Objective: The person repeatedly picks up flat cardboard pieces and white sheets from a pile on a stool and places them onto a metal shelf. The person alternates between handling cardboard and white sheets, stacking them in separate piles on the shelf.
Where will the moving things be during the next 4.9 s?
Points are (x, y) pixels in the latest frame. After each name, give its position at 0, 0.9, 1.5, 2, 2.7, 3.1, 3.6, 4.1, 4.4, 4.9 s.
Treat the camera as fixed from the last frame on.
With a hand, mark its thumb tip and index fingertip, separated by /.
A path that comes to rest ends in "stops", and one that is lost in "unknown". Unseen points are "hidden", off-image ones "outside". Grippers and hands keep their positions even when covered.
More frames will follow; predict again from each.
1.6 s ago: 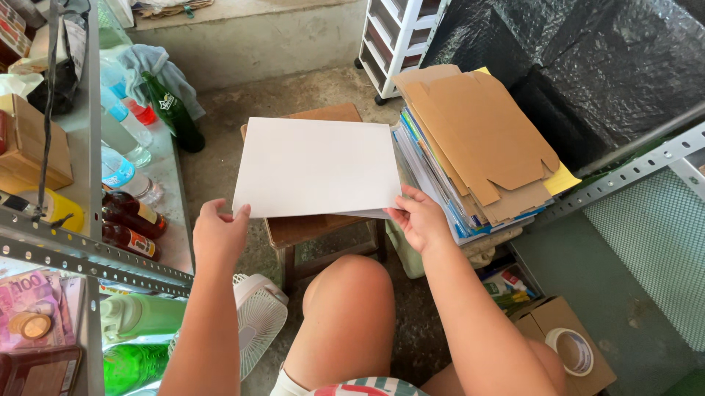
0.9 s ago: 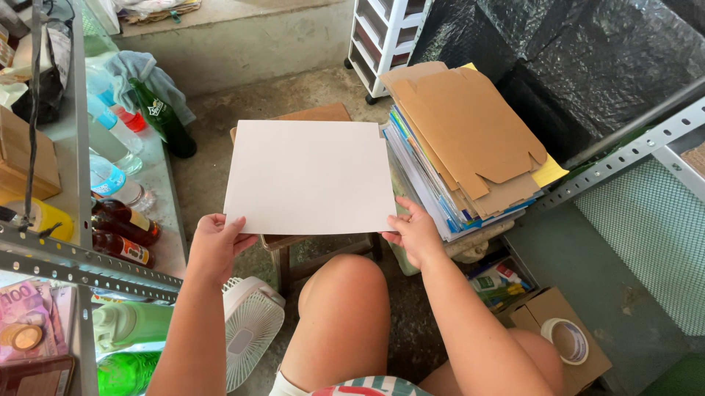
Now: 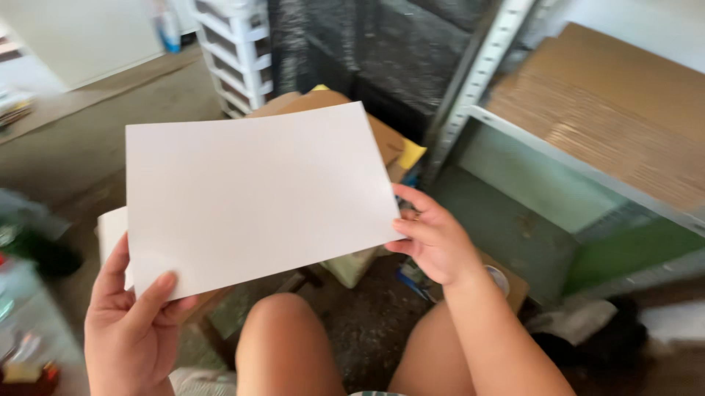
white paper sheet: (259, 198) (695, 74) (654, 70) (646, 75) (654, 73) (655, 73) (655, 74) (654, 73) (657, 72) (645, 82)
left hand: (169, 281)/(133, 237) (577, 50)/(563, 35) (570, 46)/(562, 30) (557, 56)/(544, 48) (540, 76)/(535, 61) (539, 75)/(535, 59) (540, 72)/(540, 57) (536, 74)/(537, 62) (539, 78)/(540, 60) (356, 193)/(354, 180)
right hand: (394, 225)/(390, 189) outside outside outside outside outside outside outside outside (549, 153)/(557, 148)

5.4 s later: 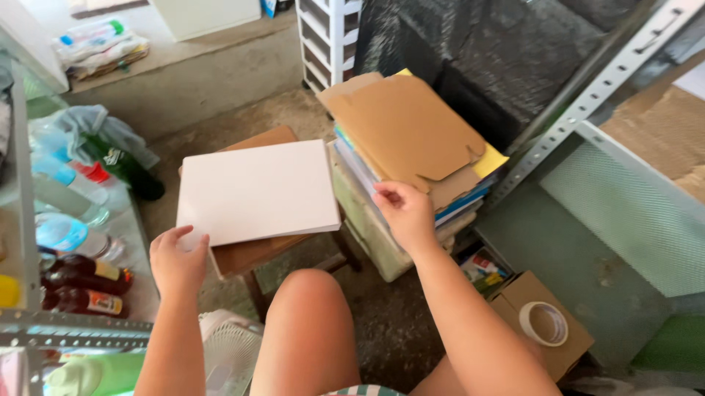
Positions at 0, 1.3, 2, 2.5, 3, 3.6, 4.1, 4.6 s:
white paper sheet: (259, 191) (244, 190) (250, 194) (253, 193) (258, 210) (257, 206) (254, 204) (317, 209)
left hand: (205, 237)/(190, 228) (211, 244)/(167, 232) (194, 243)/(174, 238) (197, 248)/(179, 238) (189, 255)/(179, 248) (166, 233)/(176, 222) (175, 229)/(172, 215) (189, 242)/(192, 193)
right hand: (375, 196)/(377, 186) (325, 211)/(326, 203) (341, 222)/(346, 209) (347, 220)/(347, 211) (357, 233)/(357, 220) (356, 219)/(358, 203) (353, 224)/(353, 206) (462, 252)/(462, 215)

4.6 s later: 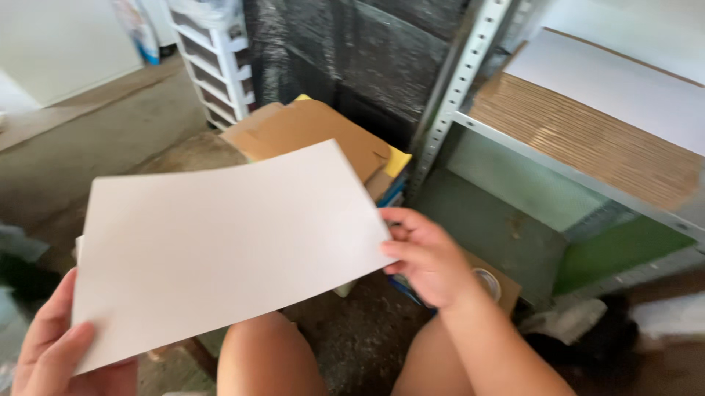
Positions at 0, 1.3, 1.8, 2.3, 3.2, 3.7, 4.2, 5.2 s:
white paper sheet: (226, 251) (632, 68) (621, 78) (625, 78) (626, 77) (625, 75) (623, 75) (591, 77)
left hand: (89, 329)/(82, 274) (529, 41)/(531, 21) (522, 55)/(527, 42) (539, 81)/(527, 53) (523, 82)/(516, 65) (510, 77)/(518, 67) (508, 80)/(516, 69) (266, 214)/(263, 209)
right hand: (383, 249)/(375, 216) outside (701, 133)/outside (683, 148)/outside (685, 148)/outside (685, 145)/(704, 126) (684, 146)/(701, 128) (474, 159)/(476, 154)

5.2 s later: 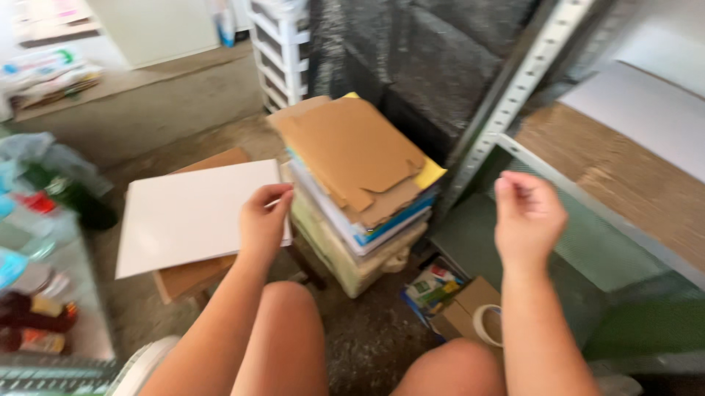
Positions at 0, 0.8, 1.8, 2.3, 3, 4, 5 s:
white paper sheet: (201, 218) (195, 211) (189, 212) (201, 227) (204, 226) (398, 170) outside
left hand: (290, 194)/(290, 190) (152, 262)/(113, 258) (130, 267)/(112, 263) (134, 274)/(110, 265) (132, 274)/(124, 263) (276, 193)/(279, 157) (631, 79)/(643, 56)
right hand: (503, 182)/(506, 176) (285, 243)/(289, 228) (278, 230)/(284, 215) (300, 247)/(306, 234) (294, 249)/(305, 230) (534, 261)/(543, 214) outside

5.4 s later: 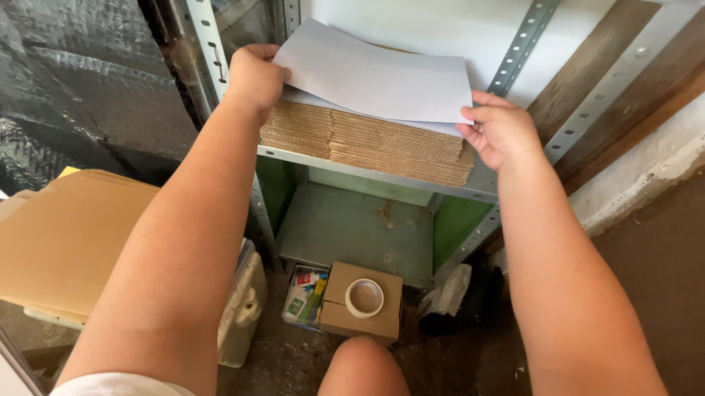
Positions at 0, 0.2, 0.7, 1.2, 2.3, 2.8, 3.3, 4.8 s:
white paper sheet: (377, 80) (376, 81) (374, 83) (373, 81) (362, 92) (221, 120) stops
left hand: (284, 73)/(280, 51) (283, 81)/(278, 64) (307, 103)/(278, 73) (280, 100)/(281, 86) (251, 176)/(252, 147) outside outside outside
right hand: (463, 112)/(471, 94) (459, 113)/(469, 101) (445, 134)/(454, 116) (448, 136)/(450, 123) (443, 136)/(444, 125) (162, 266)/(148, 258) outside/(47, 393) outside/(22, 382)

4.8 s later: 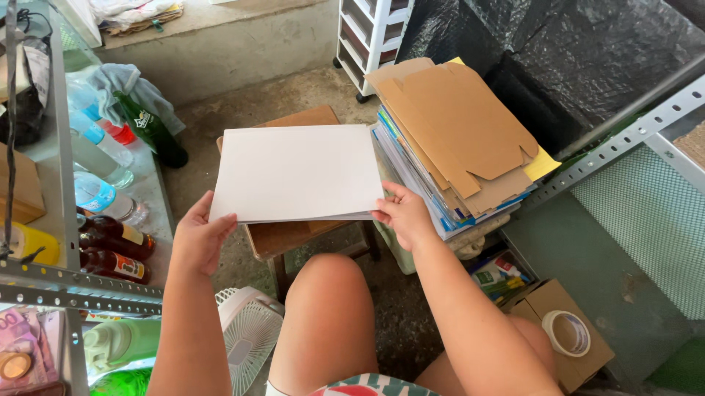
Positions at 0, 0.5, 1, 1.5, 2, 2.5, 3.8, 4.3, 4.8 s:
white paper sheet: (297, 173) (299, 176) (327, 156) outside outside outside outside outside outside
left hand: (237, 216)/(211, 195) (233, 218)/(214, 197) (244, 196)/(224, 160) (651, 187)/(619, 113) outside outside outside outside outside
right hand: (377, 202)/(384, 184) (377, 209)/(383, 190) (451, 198)/(457, 164) outside outside outside outside outside outside

